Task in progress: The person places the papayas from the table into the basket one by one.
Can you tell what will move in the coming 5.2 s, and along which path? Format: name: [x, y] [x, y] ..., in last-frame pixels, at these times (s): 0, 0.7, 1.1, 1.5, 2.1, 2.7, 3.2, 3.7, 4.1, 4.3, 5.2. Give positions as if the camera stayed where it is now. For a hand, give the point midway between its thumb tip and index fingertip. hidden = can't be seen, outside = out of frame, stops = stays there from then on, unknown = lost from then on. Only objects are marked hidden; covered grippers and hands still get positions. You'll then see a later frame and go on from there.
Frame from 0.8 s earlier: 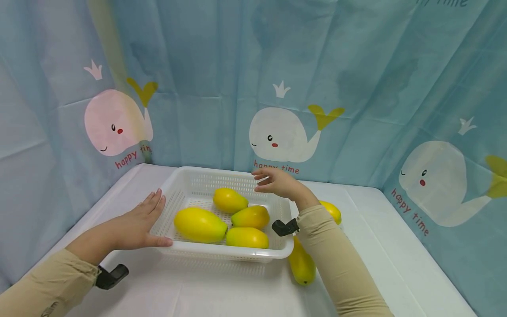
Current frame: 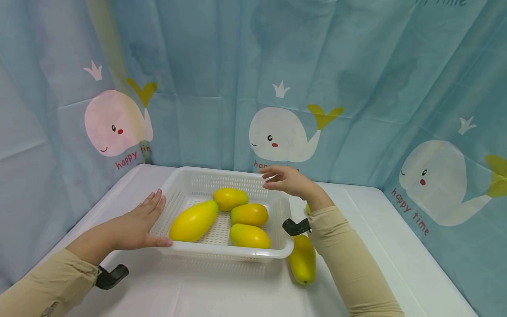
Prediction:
yellow papaya: [302, 261] [302, 261] [302, 261] [302, 261] [302, 261] [313, 254] [315, 247] [316, 243] [316, 239] [316, 236] [316, 203]
right hand: [256, 181] [273, 186] [290, 200] [301, 222] [294, 241] [302, 240] [313, 244] [316, 245] [319, 240] [320, 237] [319, 206]

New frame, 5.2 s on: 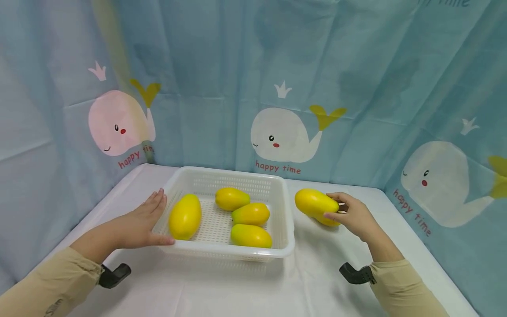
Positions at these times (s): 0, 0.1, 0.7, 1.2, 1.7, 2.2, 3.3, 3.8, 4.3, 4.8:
yellow papaya: [317, 203] [312, 197] [267, 182] [239, 183] [228, 182] [224, 221] stops
right hand: [320, 206] [315, 199] [270, 184] [241, 184] [228, 182] [229, 189] [256, 182] [289, 179] [311, 187] [329, 199]

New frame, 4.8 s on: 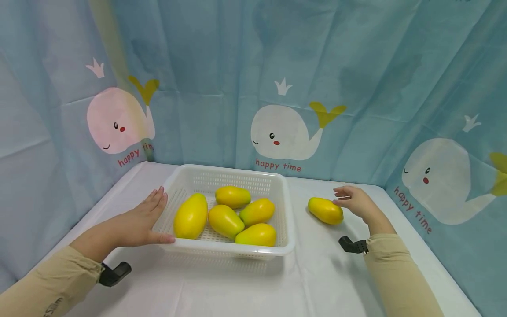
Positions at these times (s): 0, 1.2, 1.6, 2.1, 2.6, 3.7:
yellow papaya: [326, 210] [326, 210] [325, 197] [311, 180] [278, 173] [221, 229]
right hand: [330, 197] [327, 212] [327, 198] [313, 181] [279, 174] [219, 204]

